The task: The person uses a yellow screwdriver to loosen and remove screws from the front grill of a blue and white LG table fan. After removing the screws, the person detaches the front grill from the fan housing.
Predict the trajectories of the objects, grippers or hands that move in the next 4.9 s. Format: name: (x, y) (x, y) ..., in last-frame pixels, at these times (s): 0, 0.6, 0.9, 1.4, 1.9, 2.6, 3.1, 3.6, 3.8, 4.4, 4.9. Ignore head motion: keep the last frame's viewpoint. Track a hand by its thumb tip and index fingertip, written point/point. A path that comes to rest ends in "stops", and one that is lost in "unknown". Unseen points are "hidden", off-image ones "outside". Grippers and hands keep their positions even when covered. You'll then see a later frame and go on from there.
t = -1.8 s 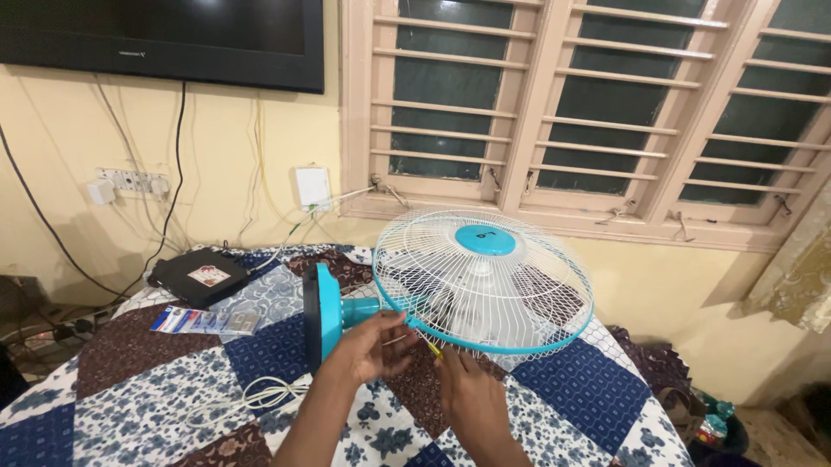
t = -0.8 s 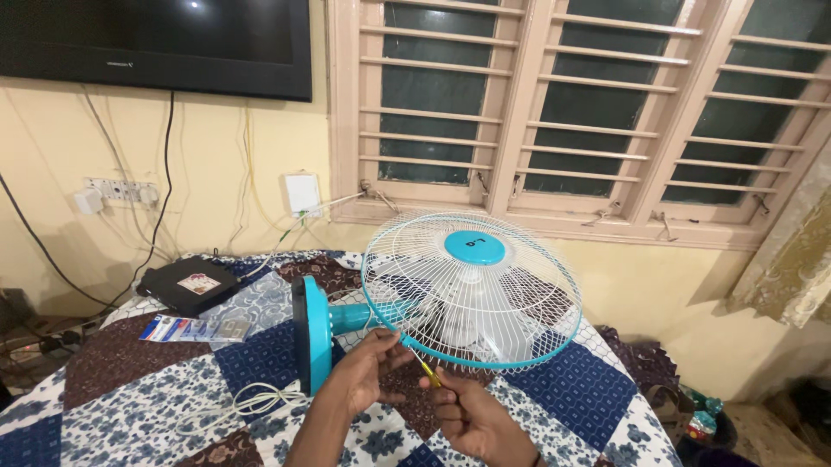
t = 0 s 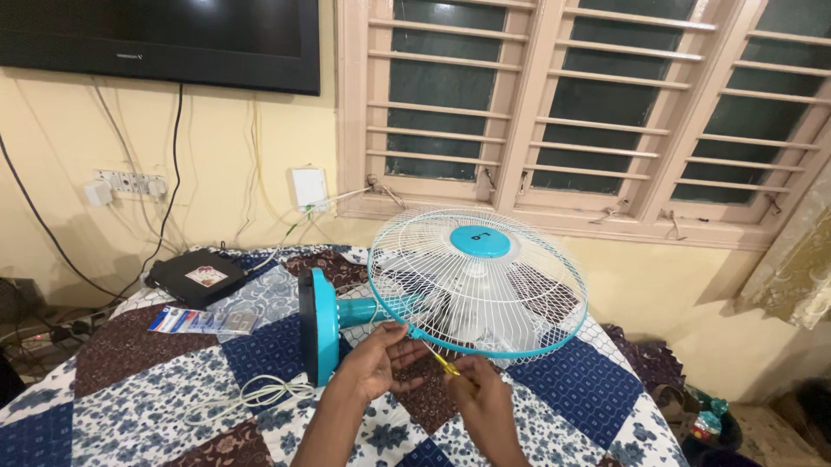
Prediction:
right hand: (449, 376)/(450, 370) (463, 378)/(448, 348) (465, 376)/(448, 352) (460, 374)/(446, 352) (447, 372)/(440, 353) (451, 365)/(437, 373) (460, 384)/(458, 362) (455, 375)/(450, 352) stops

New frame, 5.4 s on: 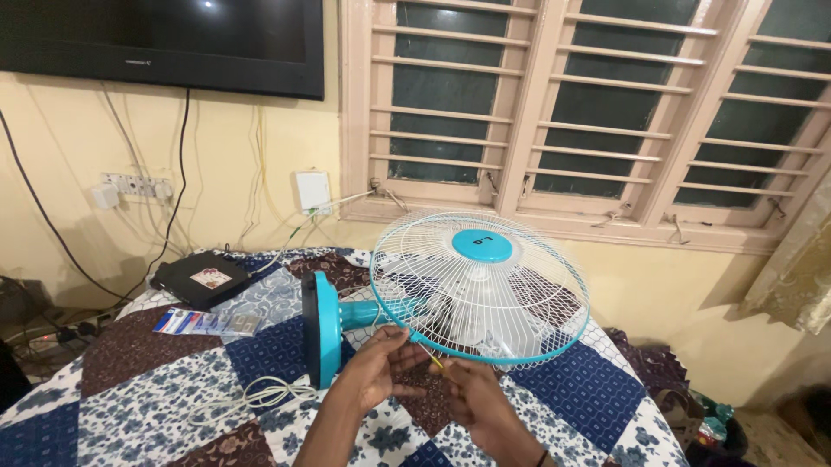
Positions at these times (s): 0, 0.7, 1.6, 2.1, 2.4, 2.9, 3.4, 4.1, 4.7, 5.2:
right hand: (451, 365)/(435, 373) (444, 382)/(450, 377) (440, 375)/(442, 376) (444, 376)/(448, 367) (446, 365)/(446, 374) (451, 368)/(451, 383) (456, 382)/(456, 362) (455, 378)/(446, 353) (446, 364)/(432, 374) (457, 376)/(442, 385)

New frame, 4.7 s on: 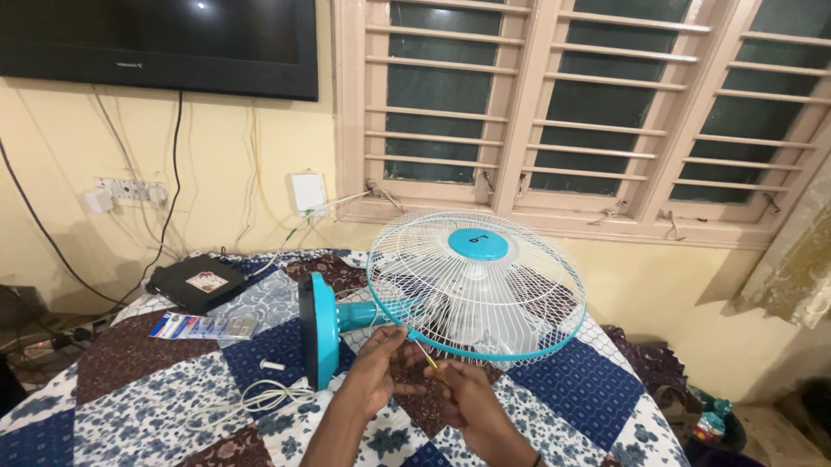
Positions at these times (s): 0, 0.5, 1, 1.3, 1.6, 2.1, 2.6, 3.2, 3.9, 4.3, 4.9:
yellow screwdriver: (432, 365) (444, 378) (453, 365) (447, 364) (446, 362) (440, 352) (437, 356) (433, 360) (443, 378) (455, 360) (438, 349)
right hand: (444, 365)/(430, 375) (455, 377)/(440, 386) (459, 381)/(454, 354) (450, 377)/(445, 351) (449, 375)/(446, 352) (447, 371)/(443, 351) (441, 365)/(441, 353) (436, 359)/(429, 371) (444, 367)/(425, 378) (465, 382)/(460, 358) (467, 377)/(445, 347)

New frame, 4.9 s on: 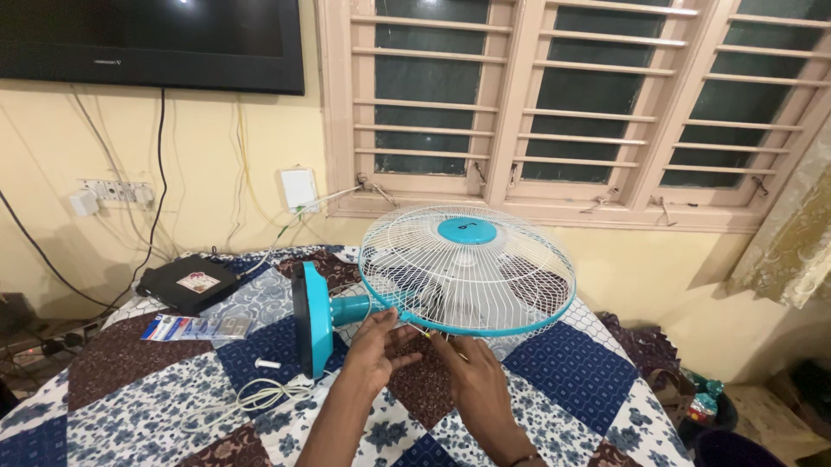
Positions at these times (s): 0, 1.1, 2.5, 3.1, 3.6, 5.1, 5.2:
yellow screwdriver: (430, 337) (428, 335) (443, 370) (439, 372) (437, 374) (457, 400) (461, 405)
left hand: (394, 310)/(396, 314) (393, 312)/(396, 314) (395, 318)/(397, 319) (392, 317)/(397, 320) (392, 315)/(398, 320) (387, 330)/(396, 329) (389, 334)/(398, 333)
right hand: (459, 364)/(436, 335) (455, 358)/(436, 334) (450, 369)/(435, 373) (444, 384)/(439, 385) (443, 387)/(434, 387) (460, 410)/(459, 401) (464, 414)/(465, 401)

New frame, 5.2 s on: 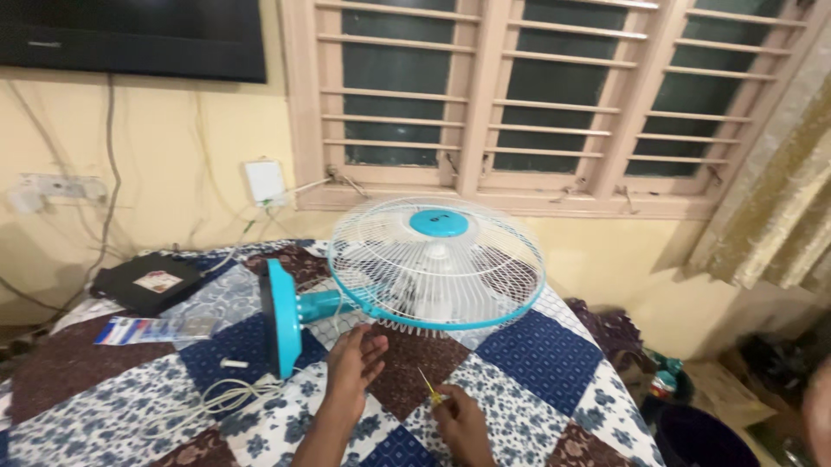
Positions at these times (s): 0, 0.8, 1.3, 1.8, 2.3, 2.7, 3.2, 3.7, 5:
yellow screwdriver: (434, 396) (425, 382) (415, 382) (412, 385) (438, 379) (424, 385) stops
left hand: (359, 329)/(369, 328) (384, 374)/(389, 371) (349, 402)/(351, 396) (329, 396)/(325, 388) (379, 373)/(377, 362) (389, 385)/(385, 363) (242, 378)/(229, 367) (267, 371)/(270, 361) (230, 325)/(221, 318)
right hand: (436, 405)/(436, 392) (439, 397)/(435, 384) (433, 392)/(434, 377) (430, 391)/(429, 381) (474, 377)/(476, 366) (473, 376)/(478, 366) (479, 362)/(497, 351) (497, 355)/(510, 348) (495, 307)/(502, 322)

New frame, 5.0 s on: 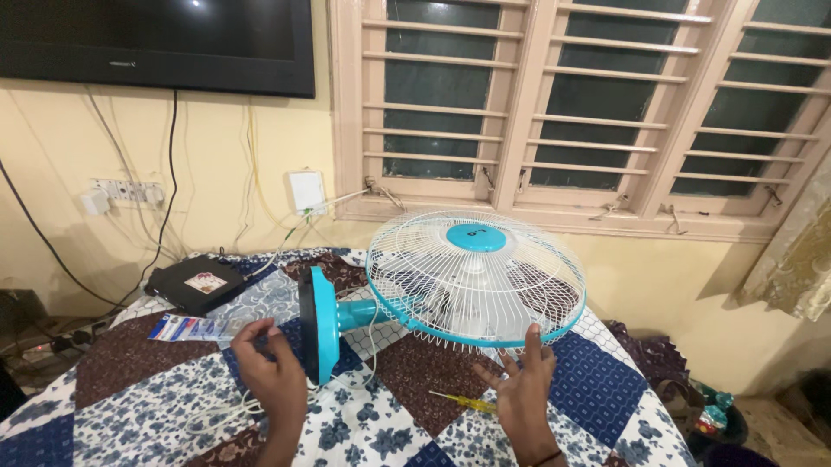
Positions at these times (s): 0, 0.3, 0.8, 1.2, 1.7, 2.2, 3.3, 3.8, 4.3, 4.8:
left hand: (274, 330)/(266, 323) (377, 340)/(374, 330) (289, 294)/(282, 276) (311, 270)/(301, 251) (327, 279)/(320, 261) (311, 265)/(324, 276) (323, 280)/(341, 303) (346, 297)/(362, 315) (376, 305)/(372, 315) (334, 306)/(335, 330)
right hand: (534, 328)/(539, 343) (523, 327)/(545, 345) (482, 353)/(557, 361) (420, 342)/(408, 322) (421, 345)/(391, 317) (423, 346)/(396, 321) (436, 342)/(410, 314) (458, 337)/(435, 318) (429, 338)/(445, 331) (437, 341)/(449, 334)

